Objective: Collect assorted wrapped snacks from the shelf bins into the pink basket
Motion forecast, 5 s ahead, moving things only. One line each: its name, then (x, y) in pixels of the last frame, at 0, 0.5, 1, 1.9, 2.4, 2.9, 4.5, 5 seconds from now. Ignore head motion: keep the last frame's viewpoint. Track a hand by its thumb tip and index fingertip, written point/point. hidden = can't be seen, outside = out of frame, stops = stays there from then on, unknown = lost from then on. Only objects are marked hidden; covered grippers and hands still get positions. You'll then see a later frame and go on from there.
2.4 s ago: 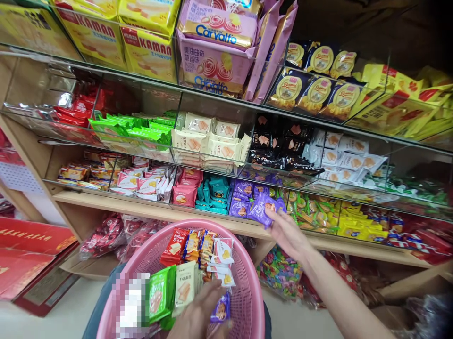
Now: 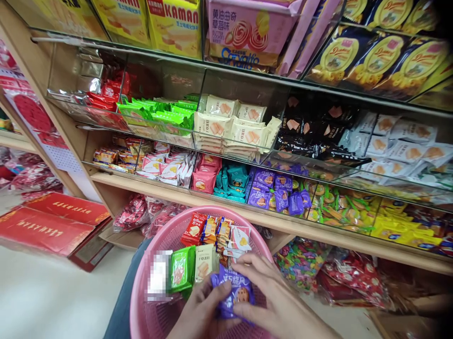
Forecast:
purple cookie packet: (225, 290) (225, 314) (232, 297) hidden hidden hidden hidden hidden
purple cookie packet: (239, 293) (239, 332) (245, 310) (228, 290) (228, 290) (233, 287) (238, 286) (238, 286)
left hand: (234, 280)/(233, 276) (237, 320)/(237, 312) (231, 315)/(235, 301) outside unknown
right hand: (235, 307)/(226, 269) (242, 332)/(225, 284) (253, 328)/(230, 269) (239, 290)/(223, 267) (240, 288)/(223, 267) (251, 295)/(231, 266) (278, 203)/(294, 181) (277, 201)/(293, 179)

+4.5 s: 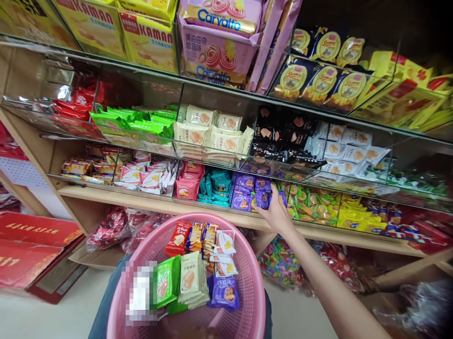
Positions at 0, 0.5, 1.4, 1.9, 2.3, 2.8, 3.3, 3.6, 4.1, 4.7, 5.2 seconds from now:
purple cookie packet: hidden (279, 197) (241, 260) (231, 265) (231, 281) (238, 280) (222, 284) (221, 286) (225, 289) stops
right hand: (259, 205)/(272, 184) (258, 203)/(271, 182) (241, 260)/(244, 247) (236, 272)/(242, 259) (238, 296)/(238, 257) (240, 292)/(239, 251) (229, 300)/(216, 257) (227, 299)/(215, 259) (234, 264)/(233, 242) (272, 205)/(286, 193) (270, 204)/(281, 190)

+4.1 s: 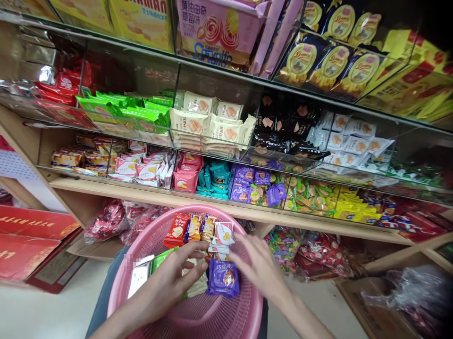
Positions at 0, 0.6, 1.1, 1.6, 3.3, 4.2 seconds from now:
purple cookie packet: hidden hidden hidden hidden (274, 198) (278, 223)
purple cookie packet: (276, 195) (276, 194) (273, 191) (271, 188) (283, 196) (291, 231)
left hand: (204, 263)/(209, 246) (213, 273)/(216, 260) (206, 274)/(209, 259) (203, 289)/(208, 269) (271, 194)/(274, 190) (259, 235)/(280, 216)
right hand: (234, 255)/(232, 234) (271, 197)/(285, 185) (270, 196)/(281, 182) (270, 191)/(280, 176) (281, 193)/(294, 184) (295, 231)/(294, 224)

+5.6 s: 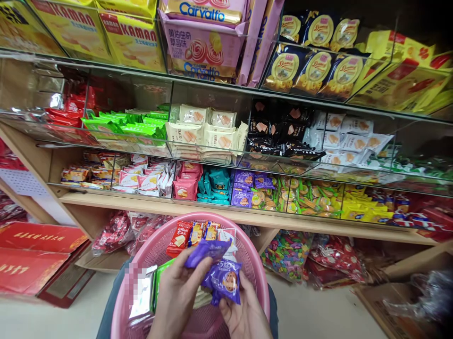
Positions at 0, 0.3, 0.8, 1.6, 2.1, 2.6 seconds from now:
purple cookie packet: (207, 252) (201, 248) (221, 267) (241, 283) (226, 274) (226, 274)
purple cookie packet: (224, 281) (224, 278) (229, 288) hidden hidden hidden
left hand: (211, 258)/(207, 251) (202, 250)/(198, 244) (218, 266)/(213, 263) (233, 315)/(223, 280) (233, 335)/(236, 312) (232, 318)/(236, 305)
right hand: (239, 270)/(230, 269) (240, 272)/(233, 269) (244, 275)/(241, 269) (249, 277)/(253, 260) (232, 269)/(239, 249) (233, 269)/(235, 252)

